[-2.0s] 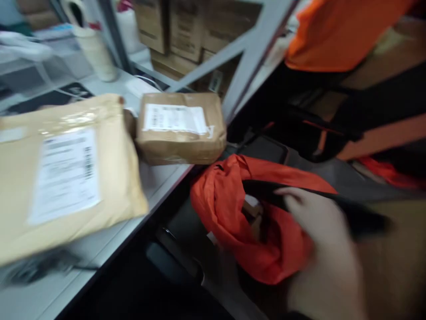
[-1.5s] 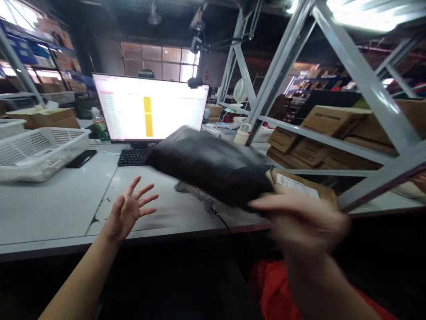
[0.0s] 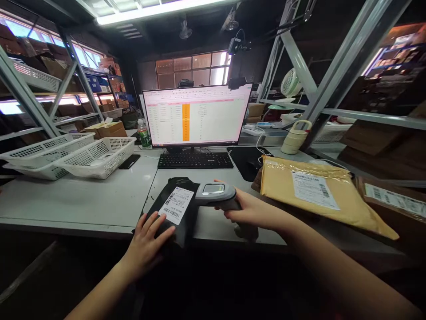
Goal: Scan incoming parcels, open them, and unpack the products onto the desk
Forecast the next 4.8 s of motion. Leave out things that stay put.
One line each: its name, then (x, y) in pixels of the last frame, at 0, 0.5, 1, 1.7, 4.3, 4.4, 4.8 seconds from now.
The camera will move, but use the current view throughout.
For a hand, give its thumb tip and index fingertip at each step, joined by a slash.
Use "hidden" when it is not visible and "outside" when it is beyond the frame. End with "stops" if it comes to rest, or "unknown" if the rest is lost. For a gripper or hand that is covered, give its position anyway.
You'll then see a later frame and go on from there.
black plastic mailer bag: (172, 212) (169, 213) (168, 213) (153, 204) hidden (125, 197) (156, 202)
gray handheld barcode scanner: (223, 198) (204, 204) (192, 199) (210, 192) (204, 189) stops
black utility knife: (273, 213) (273, 213) (273, 213) (273, 213) (252, 198) (251, 197) (231, 186)
left hand: (168, 246)/(174, 229) (164, 241)/(171, 231) (164, 243)/(171, 234) (143, 230)/(147, 225) unknown
right hand: (225, 214)/(211, 186) (206, 215)/(191, 187) (195, 212)/(180, 184) (203, 189)/(203, 178) (258, 204)/(256, 198) (257, 200)/(253, 196) (223, 180)/(221, 176)

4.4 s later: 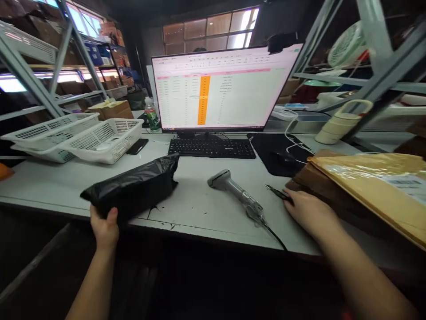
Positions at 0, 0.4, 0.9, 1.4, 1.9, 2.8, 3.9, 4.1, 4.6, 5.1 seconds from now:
black plastic mailer bag: (133, 188) (167, 195) (169, 194) (169, 195) (164, 197) (165, 205) (175, 197) (171, 198) (153, 197) (154, 197)
black utility knife: (280, 194) (271, 186) (196, 183) (199, 180) (183, 168) hidden (215, 170) (215, 182) (197, 181) (197, 181)
left hand: (117, 203)/(104, 195) (135, 187)/(129, 174) (153, 186)/(151, 189) (155, 188)/(152, 170) (164, 194)/(161, 171) (166, 179)/(163, 182) (172, 182)/(165, 185) (164, 179)/(162, 184) (140, 190)/(149, 187) (140, 193)/(150, 185)
right hand: (286, 198)/(280, 191) (258, 178)/(252, 170) (188, 189)/(187, 187) (184, 180)/(188, 176) (181, 175)/(182, 175) (184, 170)/(180, 164) (204, 159)/(197, 158) (204, 171)/(195, 164) (155, 192)/(149, 188) (153, 191)/(156, 187)

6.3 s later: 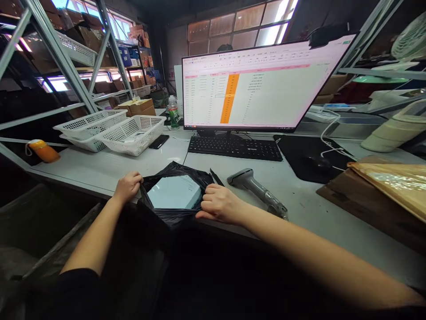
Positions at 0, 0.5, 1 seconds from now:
light blue product box: (174, 192) (178, 188) (181, 183)
left hand: (139, 182)/(142, 185) (179, 170)/(178, 164) (175, 147)/(176, 159)
right hand: (195, 215)/(212, 215) (195, 194)/(200, 196) (197, 185)/(201, 163)

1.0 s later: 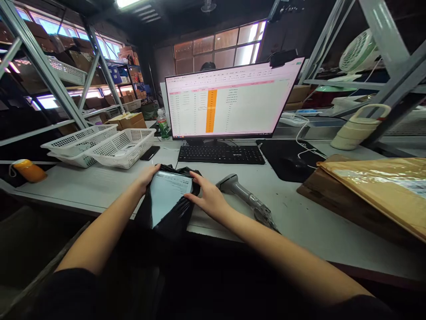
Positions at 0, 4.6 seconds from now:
light blue product box: (169, 194) (180, 198)
left hand: (162, 159)/(165, 170) (98, 203)/(86, 192)
right hand: (185, 194)/(188, 172) (233, 192)/(239, 171)

